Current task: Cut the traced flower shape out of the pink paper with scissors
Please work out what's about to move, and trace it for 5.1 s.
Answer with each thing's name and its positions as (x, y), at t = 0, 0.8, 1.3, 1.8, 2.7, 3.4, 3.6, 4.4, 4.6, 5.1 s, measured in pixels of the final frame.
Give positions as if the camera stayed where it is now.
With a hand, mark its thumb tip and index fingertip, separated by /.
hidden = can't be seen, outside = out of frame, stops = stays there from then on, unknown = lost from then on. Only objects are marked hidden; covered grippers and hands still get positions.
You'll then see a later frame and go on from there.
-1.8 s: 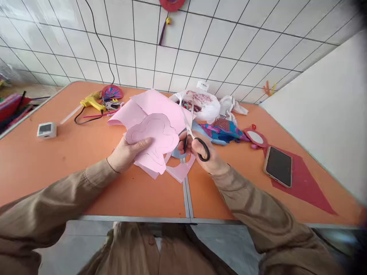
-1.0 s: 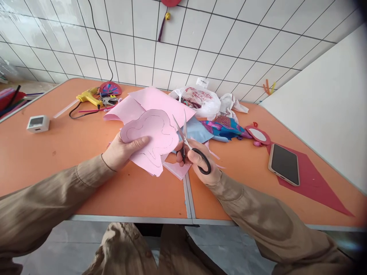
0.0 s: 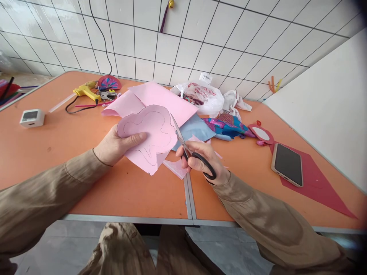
right hand: (187, 161)/(178, 158) (185, 164)/(179, 160) (181, 166)/(178, 161) (183, 167)/(180, 162) (180, 168)/(178, 163) stops

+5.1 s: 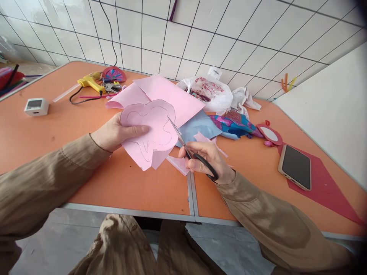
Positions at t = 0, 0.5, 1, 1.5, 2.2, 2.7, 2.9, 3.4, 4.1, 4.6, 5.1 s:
pink paper with traced flower outline: (150, 132) (151, 133) (150, 132) (151, 133) (151, 133) (152, 133) (152, 134) (154, 135) (156, 140) stops
left hand: (154, 127)/(154, 117) (154, 128)/(155, 116) (155, 127)/(154, 116) (154, 128)/(154, 116) (154, 127)/(155, 117) (155, 127)/(156, 119) (156, 127)/(156, 118) (157, 128)/(157, 123) (160, 132)/(155, 121) (159, 133)/(156, 128) (158, 133)/(155, 129)
right hand: (186, 166)/(181, 159) (184, 165)/(181, 160) (186, 165)/(182, 160) (184, 165)/(181, 160) (183, 163)/(180, 159) (184, 162)/(180, 158) (184, 162)/(180, 158) (185, 158)/(183, 155) (184, 157)/(184, 154) stops

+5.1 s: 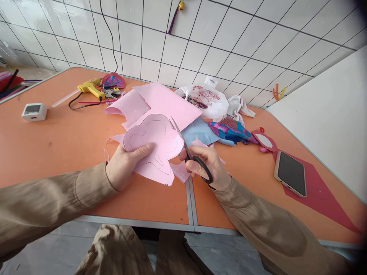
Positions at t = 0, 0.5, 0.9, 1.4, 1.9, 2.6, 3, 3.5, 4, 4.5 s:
pink paper with traced flower outline: (155, 147) (155, 147) (156, 149) (156, 149) (155, 147) (154, 143) (152, 143) (150, 142) (149, 143) (145, 143)
left hand: (157, 140)/(154, 135) (157, 142)/(155, 138) (158, 144)/(156, 140) (157, 143)/(157, 140) (158, 140)/(155, 136) (158, 138)/(155, 133) (157, 138)/(152, 129) (155, 136)/(153, 129) (153, 137)/(153, 130) (148, 138)/(153, 126)
right hand: (184, 163)/(184, 162) (183, 164)/(183, 162) (181, 163)/(183, 162) (180, 162)/(183, 163) (182, 162)/(184, 163) (185, 164)/(185, 162) (186, 165)/(185, 163) (186, 168)/(185, 164) (186, 170)/(186, 165) (184, 175)/(187, 169)

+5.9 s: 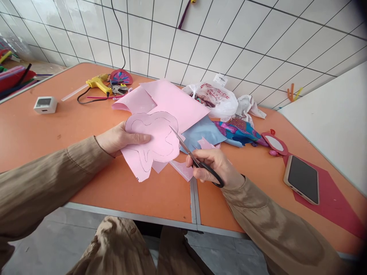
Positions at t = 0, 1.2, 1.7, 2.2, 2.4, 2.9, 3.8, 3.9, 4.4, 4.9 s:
left hand: (156, 139)/(160, 128) (157, 138)/(162, 127) (157, 141)/(165, 130) (156, 143)/(161, 131) (156, 143)/(162, 131) (156, 144)/(166, 131) (158, 143)/(161, 134) (159, 142)/(160, 134) (149, 131)/(159, 133) (157, 140)/(154, 136)

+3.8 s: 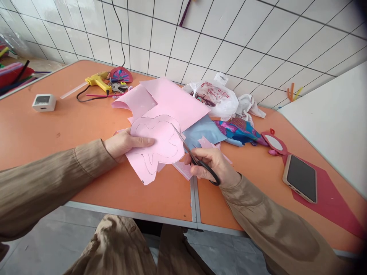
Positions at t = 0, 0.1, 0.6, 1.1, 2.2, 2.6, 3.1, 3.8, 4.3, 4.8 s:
pink paper with traced flower outline: (154, 146) (155, 146) (151, 145) (150, 147) (154, 148) (152, 151) (154, 152) (160, 153) stops
left hand: (159, 141)/(161, 133) (159, 141)/(161, 133) (150, 130)/(160, 132) (157, 138)/(154, 134) (159, 138)/(157, 135) (157, 143)/(152, 142) (161, 145)/(159, 139) (165, 147)/(163, 139) (165, 147)/(162, 141) (168, 151)/(164, 148)
right hand: (187, 172)/(186, 166) (187, 172)/(186, 165) (186, 176)/(187, 167) (187, 173)/(186, 168) (187, 172)/(187, 167) (187, 176)/(187, 171) (188, 173)/(186, 169) (185, 166)/(188, 165) (181, 164)/(187, 165) (179, 163)/(184, 165)

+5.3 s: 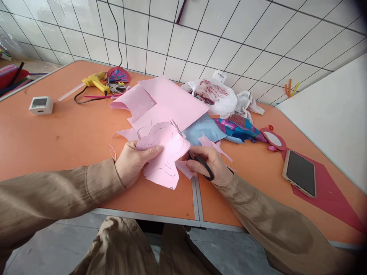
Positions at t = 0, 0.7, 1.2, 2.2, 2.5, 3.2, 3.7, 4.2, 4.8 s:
pink paper with traced flower outline: (162, 152) (162, 152) (161, 150) (157, 154) (157, 155) (155, 155) (154, 156) (154, 155) (157, 154)
left hand: (170, 150)/(163, 149) (169, 150)/(162, 146) (163, 145)/(154, 146) (162, 148)/(160, 144) (163, 148)/(159, 147) (161, 148)/(158, 146) (159, 148)/(159, 144) (161, 147)/(163, 140) (162, 146)/(164, 139)
right hand: (180, 163)/(186, 165) (180, 162)/(185, 165) (191, 166)/(193, 165) (191, 176)/(190, 168) (189, 176)/(193, 170) (189, 177)/(186, 169) (188, 177)/(184, 169) (188, 176)/(185, 168) (185, 171)/(187, 167)

